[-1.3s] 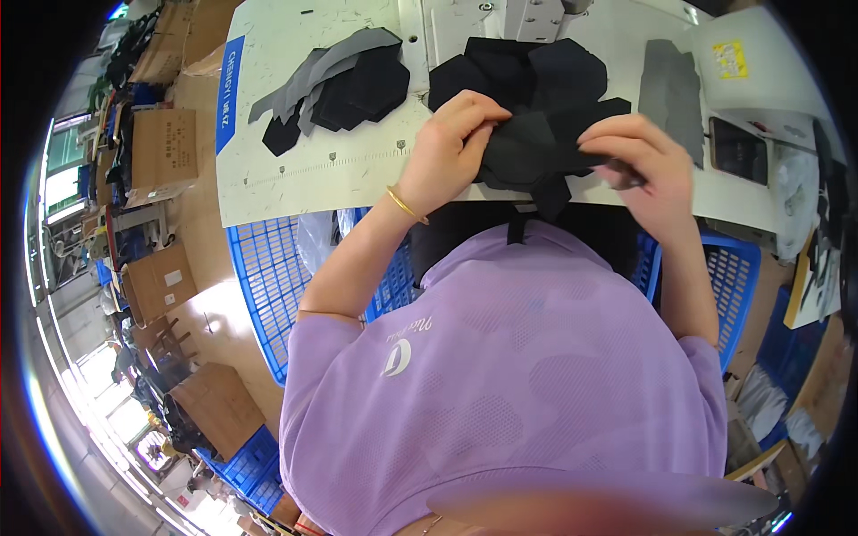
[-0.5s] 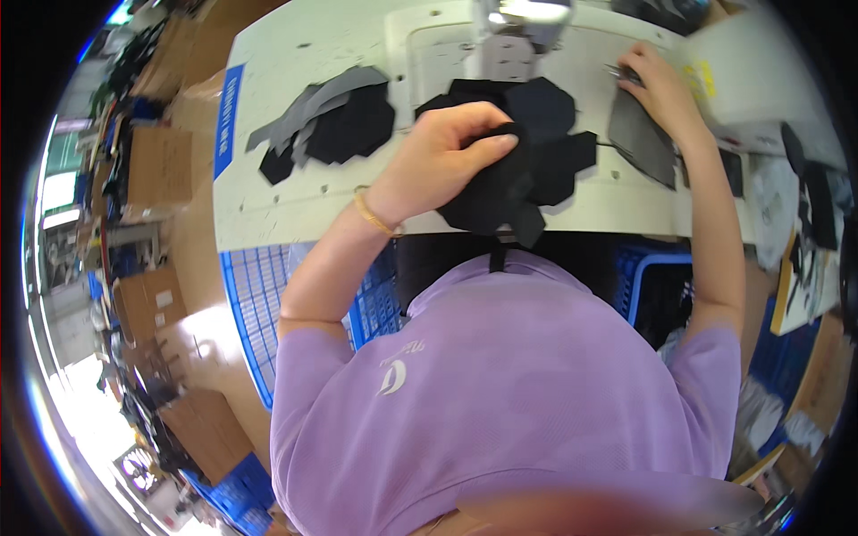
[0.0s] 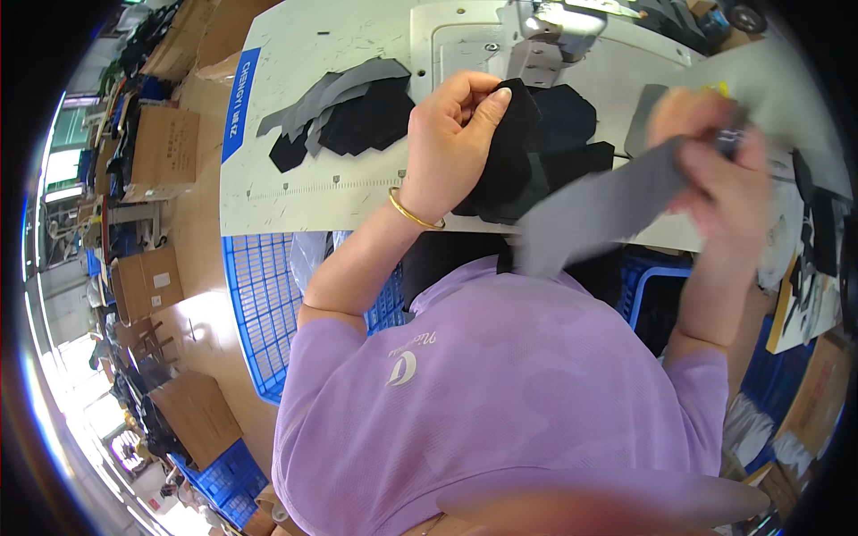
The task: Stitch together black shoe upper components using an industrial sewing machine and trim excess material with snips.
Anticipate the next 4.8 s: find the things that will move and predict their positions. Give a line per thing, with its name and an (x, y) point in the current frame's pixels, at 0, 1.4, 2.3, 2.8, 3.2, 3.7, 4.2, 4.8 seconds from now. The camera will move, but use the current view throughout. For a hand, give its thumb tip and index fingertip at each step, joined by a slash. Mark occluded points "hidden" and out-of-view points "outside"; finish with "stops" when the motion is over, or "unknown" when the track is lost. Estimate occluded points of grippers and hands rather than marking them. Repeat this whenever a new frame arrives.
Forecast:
metal thread snips: (728, 138) (607, 141) (595, 46) (592, 43) (588, 41) (594, 46) (595, 42) (580, 42)
black shoe upper panel: (503, 147) (524, 168) (500, 84) (501, 78) (491, 77) (490, 78) (492, 78) (472, 51)
gray fabric strip: (601, 208) (463, 122) outside outside outside outside outside outside
left hand: (508, 99)/(504, 93) (518, 99)/(519, 101) (519, 12)/(519, 16) (517, 4)/(518, 9) (519, 24)/(513, 27) (528, 29)/(519, 26) (526, 25)/(523, 17) (511, 10)/(517, 4)
right hand: (668, 135)/(665, 127) (554, 133)/(557, 140) (554, 42)/(541, 71) (550, 36)/(545, 78) (551, 37)/(539, 83) (557, 34)/(542, 75) (562, 35)/(541, 77) (543, 37)/(514, 53)

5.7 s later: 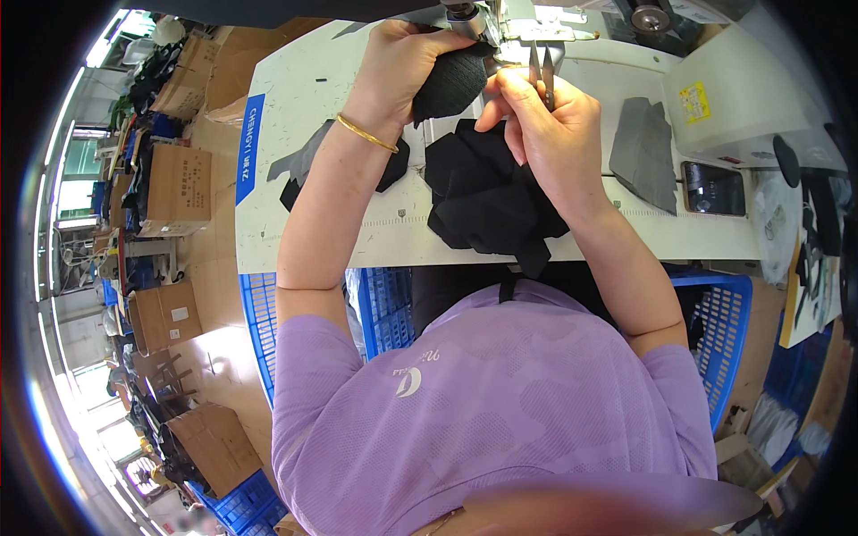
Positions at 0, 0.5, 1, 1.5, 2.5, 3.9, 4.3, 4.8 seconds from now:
metal thread snips: (542, 76) (535, 83) (513, 132) (504, 138) (490, 158) hidden (552, 155) (629, 157)
black shoe upper panel: (450, 83) (449, 79) (423, 124) (435, 173) (423, 217) (365, 183) stops
gray fabric strip: (413, 17) (403, 16) (390, 53) (393, 105) (405, 136) (363, 146) stops
black shoe upper panel: hidden hidden hidden hidden hidden (410, 122) (475, 206) (476, 192)
left hand: (470, 36)/(481, 21) (455, 23)/(472, 17) (430, 79)/(434, 56) (427, 127)/(435, 126) (447, 170)/(457, 150) (416, 146)/(402, 134) (466, 153)/(478, 128) (476, 144)/(472, 145)
right hand: (509, 77)/(487, 94) (507, 89)/(485, 104) (516, 133)/(509, 148) (499, 148)/(520, 139) (494, 145)/(484, 148) (524, 169)/(515, 156) (518, 169)/(520, 176) (636, 154)/(635, 137)

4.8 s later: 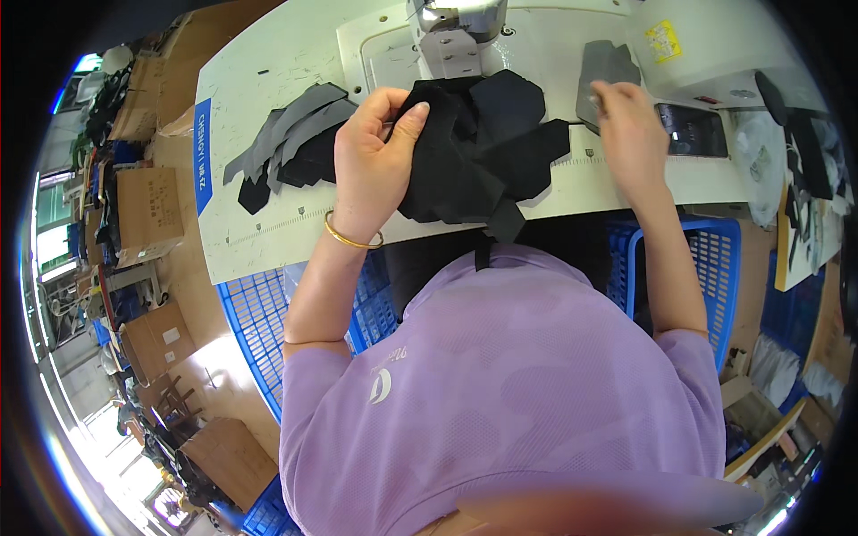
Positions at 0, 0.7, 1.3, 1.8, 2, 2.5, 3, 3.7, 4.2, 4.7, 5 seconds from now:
metal thread snips: (597, 102) (593, 43) (708, 58) (534, 93) (533, 96) (533, 103) (538, 124) (539, 123) (519, 70) (514, 26) (502, 18)
black shoe upper panel: (432, 158) (452, 161) (439, 148) (473, 165) (471, 171) (465, 170) (461, 168) (460, 167) (436, 125) (415, 87) (397, 77)
gray fabric strip: (606, 74) (607, 99) (488, 150) (377, 151) (358, 158) (354, 149) (373, 136) (373, 121) (338, 54) (332, 5) outside
left hand: (424, 107)/(421, 109) (445, 116)/(442, 115) (419, 100)/(420, 100) (454, 130)/(455, 106) (446, 117)/(455, 104) (434, 100)/(447, 99) (431, 97)/(444, 98) (434, 93)/(444, 95) (417, 46)/(422, 54) (415, 12)/(417, 12) (408, 3)/(412, 2)
right hand: (605, 99)/(601, 81) (594, 47)/(597, 35) (633, 81)/(631, 78) (472, 93)/(486, 98) (469, 96)/(487, 101) (464, 99)/(485, 99) (490, 119)/(481, 121) (480, 120)/(479, 128) (458, 75)/(460, 83) (455, 30)/(446, 43) (446, 33)/(444, 50)

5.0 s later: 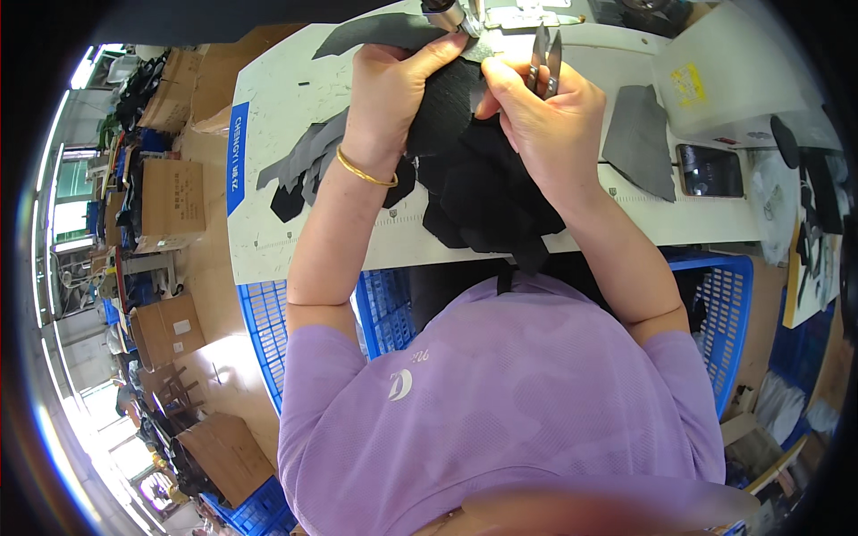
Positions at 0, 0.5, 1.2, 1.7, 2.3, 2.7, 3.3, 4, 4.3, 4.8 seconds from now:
metal thread snips: (544, 64) (551, 69) (539, 67) (527, 78) (530, 81) (512, 127) (469, 134) (536, 155) (536, 154) (552, 171)
black shoe upper panel: (442, 110) (440, 116) (429, 100) (432, 83) (436, 80) (417, 84) (437, 189) (360, 177) stops
gray fabric strip: (394, 31) (422, 36) (403, 21) (396, 11) (396, 14) (375, 24) (372, 126) (344, 135) stops
black shoe upper panel: hidden hidden hidden hidden hidden hidden hidden (471, 162) (432, 147) (493, 186)
left hand: (458, 40)/(461, 38) (471, 55)/(475, 60) (460, 44)/(466, 38) (450, 32)/(464, 21) (442, 28)/(458, 23) (416, 36)/(426, 37) (423, 129)/(424, 132) (480, 190)/(453, 167) (422, 147)/(422, 151) (490, 166)/(484, 158)
right hand: (492, 74)/(490, 90) (509, 66)/(482, 84) (495, 72)/(473, 85) (486, 86)/(467, 95) (497, 86)/(470, 98) (500, 103)/(486, 126) (463, 149)/(488, 141) (526, 162)/(530, 169) (528, 160)/(526, 157) (519, 168)/(511, 159)

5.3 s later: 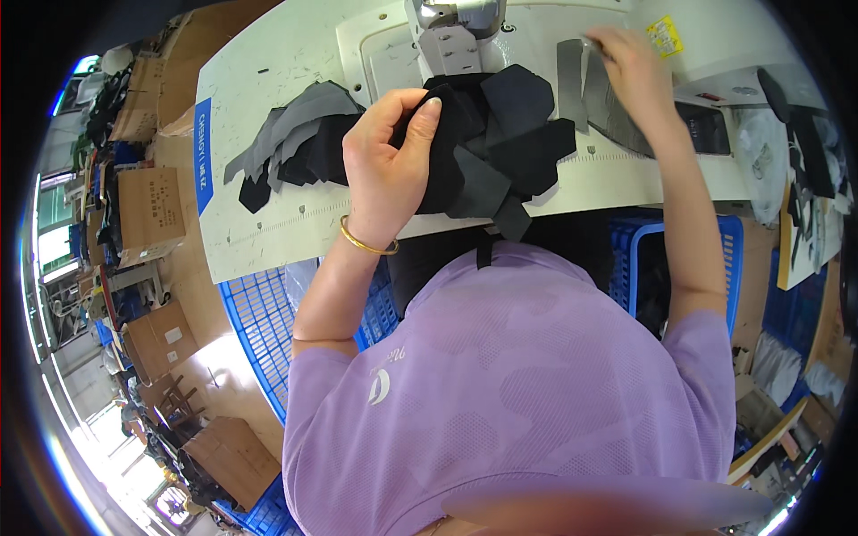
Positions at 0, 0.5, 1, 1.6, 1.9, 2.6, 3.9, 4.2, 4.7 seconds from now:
metal thread snips: (598, 47) (592, 29) (527, 75) (521, 90) (534, 99) (537, 120) (520, 31) (508, 25) (516, 30)
black shoe upper panel: (436, 150) (428, 148) (464, 148) (463, 162) (462, 163) (461, 164) (412, 77) (394, 75) (392, 78)
gray fabric strip: (610, 94) (594, 86) (380, 118) (362, 129) (356, 130) (361, 128) (334, 1) outside outside
left hand: (433, 104)/(428, 105) (419, 97)/(418, 94) (437, 100)/(438, 82) (426, 90)/(433, 84) (422, 85)/(426, 81) (426, 88)/(429, 86) outside/(417, 0) (405, 1)/outside (414, 16)/(419, 13)
right hand: (602, 51)/(595, 31) (584, 34)/(591, 25) (463, 94)/(467, 98) (452, 98)/(466, 102) (464, 99)/(470, 95) (473, 113)/(469, 115) (456, 31)/(450, 40) (445, 28)/(440, 39) (459, 26)/(439, 40)

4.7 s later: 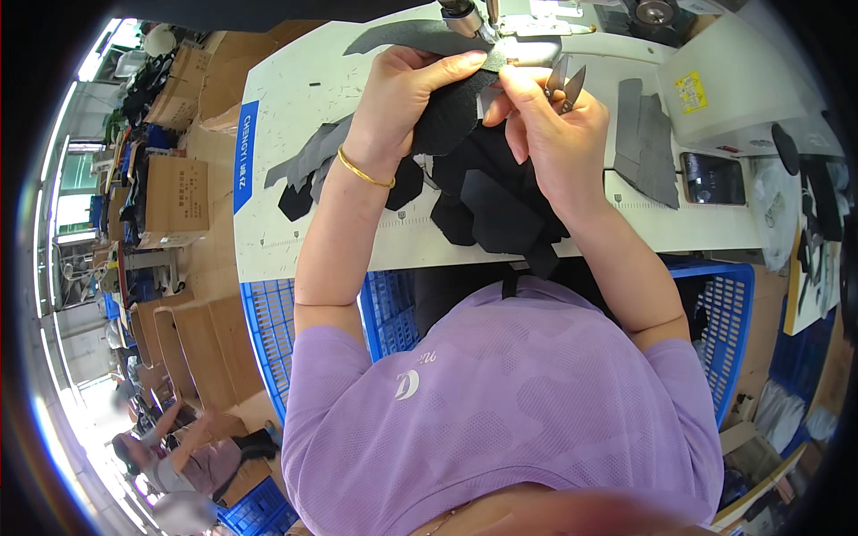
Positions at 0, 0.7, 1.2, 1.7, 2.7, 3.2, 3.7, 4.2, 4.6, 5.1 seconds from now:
metal thread snips: (564, 87) (555, 92) (538, 95) (523, 102) (470, 128) (530, 127) (514, 160) (510, 168) (493, 216) (628, 75)
black shoe upper panel: (449, 115) (451, 92) (445, 81) (446, 79) (410, 184) (381, 180) (359, 188) stops
gray fabric strip: (422, 36) (409, 18) (403, 14) (403, 14) (366, 119) (349, 127) (353, 133) stops
black shoe upper panel: hidden hidden hidden hidden hidden hidden (483, 178) (439, 161) (455, 158) (490, 169)
gray fabric strip: (629, 123) (629, 123) (629, 123) (629, 123) (629, 123) (629, 123) (629, 123) (629, 123) (629, 123) (608, 113)
left hand: (477, 61)/(479, 57) (466, 45)/(474, 36) (464, 37)/(468, 32) (460, 33)/(467, 31) (422, 119)/(418, 133) (375, 135)/(368, 140) (495, 197)/(467, 186) (407, 156)/(395, 172) (465, 166)/(446, 168) (470, 141)/(467, 138)
right hand: (517, 78)/(497, 88) (505, 83)/(486, 91) (493, 97)/(478, 105) (480, 109)/(466, 117) (467, 144)/(489, 128) (518, 135)/(531, 124) (506, 164)/(499, 152) (512, 173)/(503, 154) (495, 203)/(477, 162) (624, 78)/(627, 68)

